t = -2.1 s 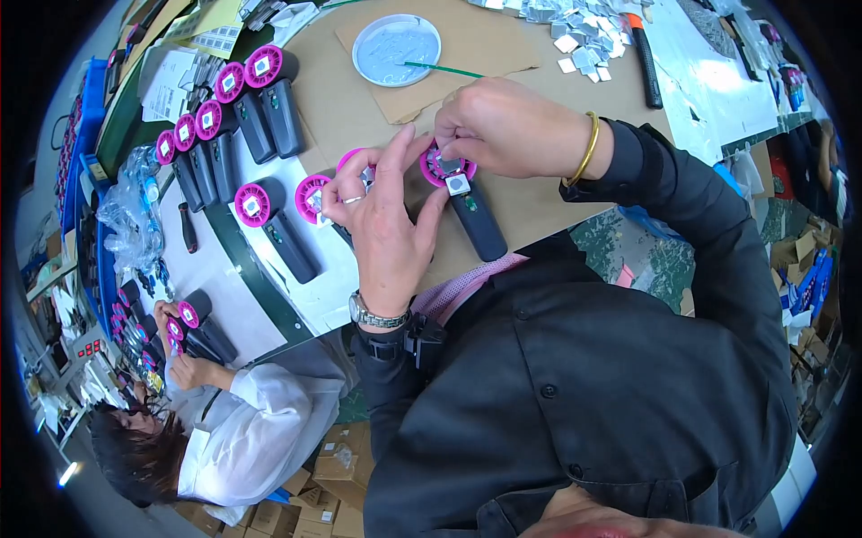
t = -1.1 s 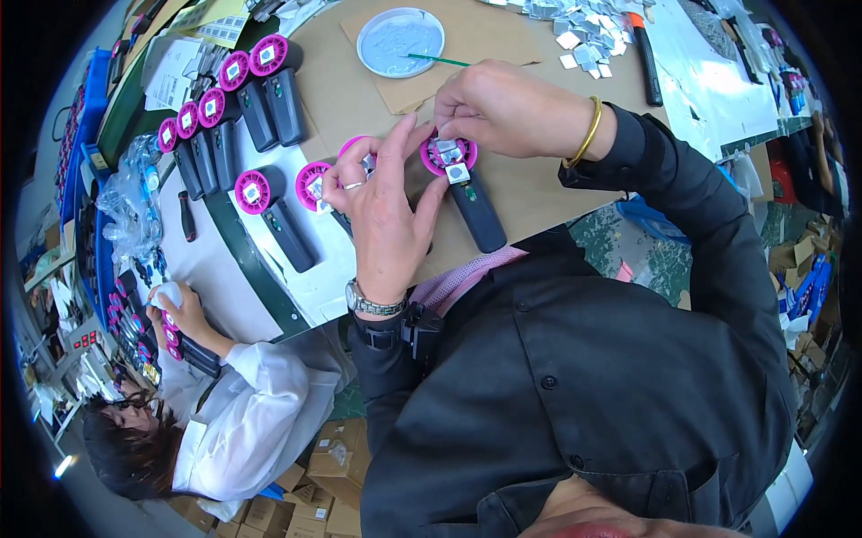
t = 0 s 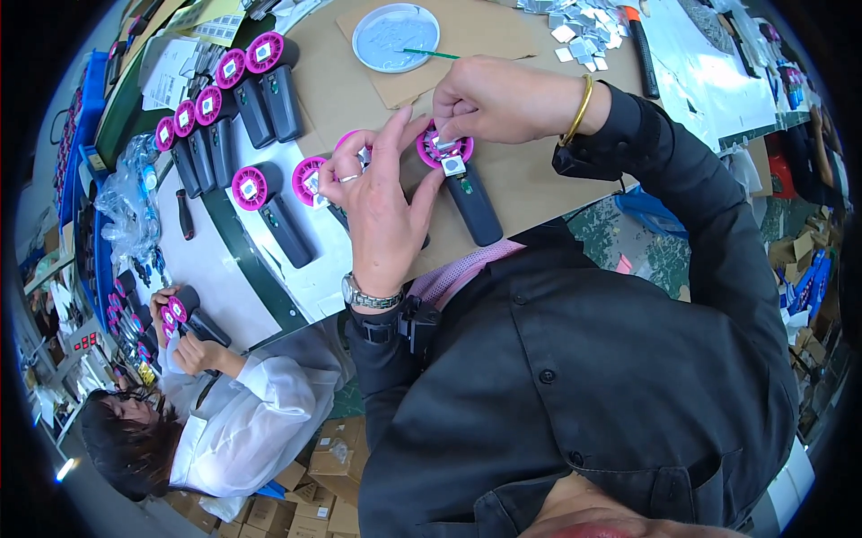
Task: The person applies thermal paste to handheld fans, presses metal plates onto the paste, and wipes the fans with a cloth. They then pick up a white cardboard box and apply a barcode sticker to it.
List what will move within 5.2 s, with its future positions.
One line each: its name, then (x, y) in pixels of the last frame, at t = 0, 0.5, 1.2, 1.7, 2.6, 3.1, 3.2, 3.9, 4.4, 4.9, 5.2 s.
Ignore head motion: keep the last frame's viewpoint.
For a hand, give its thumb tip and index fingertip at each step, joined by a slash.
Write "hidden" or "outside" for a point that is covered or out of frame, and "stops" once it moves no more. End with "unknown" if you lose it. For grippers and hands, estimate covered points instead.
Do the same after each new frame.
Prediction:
small square metal plate: hidden hidden hidden hidden hidden hidden hidden hidden (570, 54) (369, 151) (362, 158)
right hand: (445, 131)/(454, 124) (446, 130)/(453, 121) (447, 132)/(451, 121) (448, 134)/(451, 126) (444, 132)/(448, 108) (447, 144)/(450, 119) (447, 142)/(452, 119) (464, 125)/(465, 105) (573, 54)/(571, 42) (380, 129)/(384, 115) (366, 140)/(374, 126)

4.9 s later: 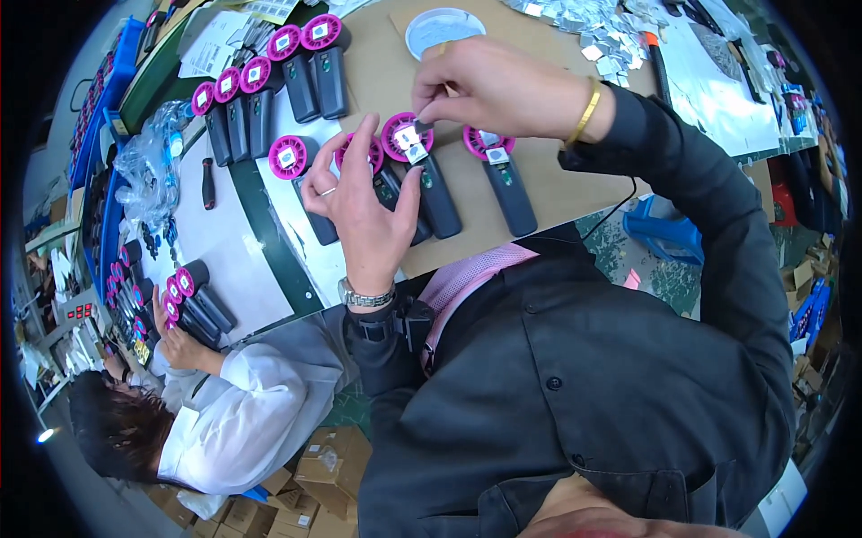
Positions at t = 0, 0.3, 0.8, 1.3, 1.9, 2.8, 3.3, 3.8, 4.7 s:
small square metal plate: (423, 126) (409, 137) (411, 139) (412, 138) (412, 137) (412, 137) (412, 137) (412, 137) hidden
small square metal plate: hidden hidden hidden hidden hidden (602, 62) (528, 79) (396, 117) (372, 154)
left hand: (416, 173)/(376, 119) (414, 172)/(378, 117) (412, 166)/(373, 110) (410, 166)/(378, 115) (389, 176)/(355, 133) (329, 191)/(323, 179) (340, 188)/(328, 173) (377, 190)/(331, 147) (377, 181)/(327, 139)
right hand: (431, 112)/(436, 100) (412, 124)/(420, 114) (415, 122)/(419, 114) (413, 127)/(421, 114) (479, 58)/(489, 50) (604, 68)/(613, 63) (532, 70)/(508, 61) (396, 111)/(391, 104) (369, 137)/(371, 135)

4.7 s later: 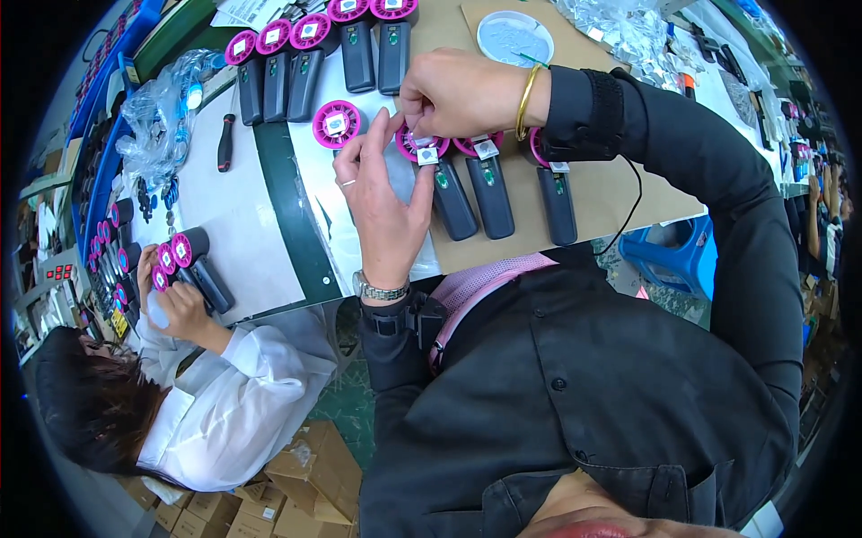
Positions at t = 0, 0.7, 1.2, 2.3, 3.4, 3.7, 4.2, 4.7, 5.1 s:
black handheld fan with pink grille: (555, 179) (555, 179) (556, 178) (550, 180) (579, 197) (592, 212) (579, 197) (591, 170) (591, 170)
left hand: (426, 169)/(387, 113) (424, 167)/(390, 116) (525, 178)/(538, 107) (536, 161)/(550, 98) (569, 199)/(599, 120) (619, 235)/(583, 136) (598, 215)/(565, 138) (457, 174)/(454, 106) (463, 160)/(452, 90)
right hand: (425, 121)/(427, 120) (426, 122)/(427, 105) (575, 173)/(587, 149) (556, 154)/(556, 143) (569, 181)/(563, 112) (596, 229)/(589, 133) (585, 198)/(574, 131) (551, 160)/(563, 113) (492, 146)/(490, 119)

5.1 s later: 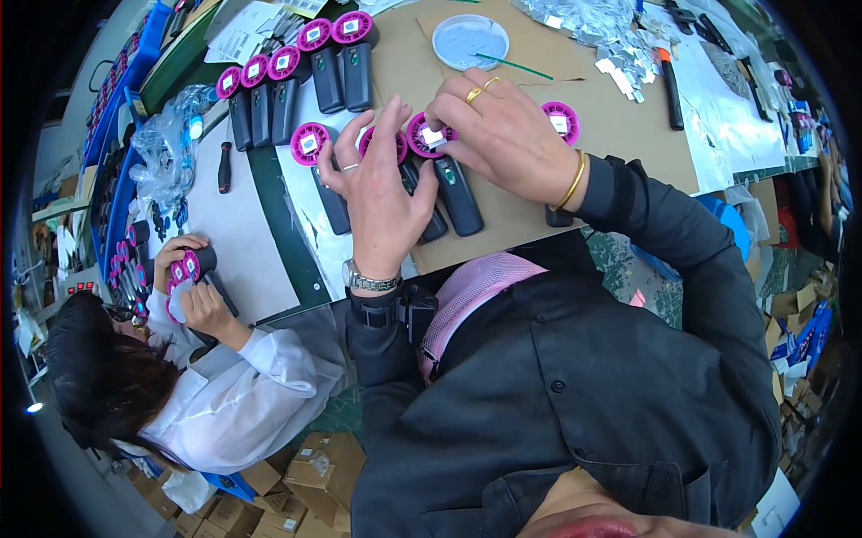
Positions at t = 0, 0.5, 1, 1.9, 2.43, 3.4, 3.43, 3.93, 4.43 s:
black handheld fan with pink grille: (447, 171) (444, 169) (448, 168) (487, 214) (488, 183) (489, 192) stops
left hand: (426, 164)/(400, 100) (435, 155)/(397, 91) (440, 156)/(405, 89) (510, 235)/(454, 150) (379, 186)/(340, 140) (390, 172)/(341, 116) (389, 171)/(341, 115) (389, 169)/(339, 115) (404, 177)/(343, 116)
right hand: (449, 147)/(439, 120) (444, 138)/(439, 123) (448, 141)/(436, 124) (482, 240)/(476, 128) (468, 156)/(470, 98) (396, 146)/(380, 137) (396, 145)/(382, 136) (397, 146)/(394, 139) (399, 153)/(379, 114)

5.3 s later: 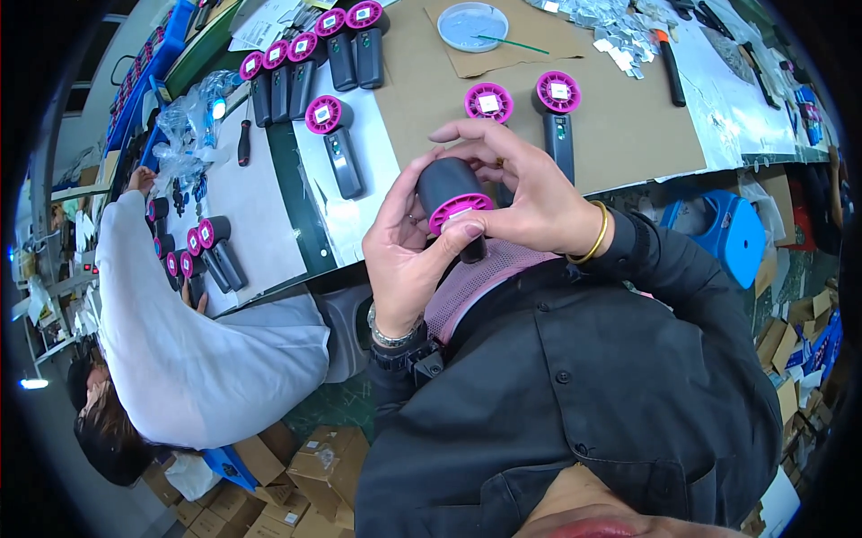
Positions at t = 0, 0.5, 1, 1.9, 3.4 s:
black handheld fan with pink grille: (457, 206) (429, 168) (405, 153) stops
left hand: (482, 224)/(426, 152) (462, 188)/(381, 146) (419, 159)/(351, 141) (403, 167)/(369, 144) (485, 118)/(465, 80)
right hand: (454, 232)/(438, 128) (470, 134)/(468, 88) (577, 149)/(586, 126) (525, 135)/(519, 100) (524, 35)/(524, 41)

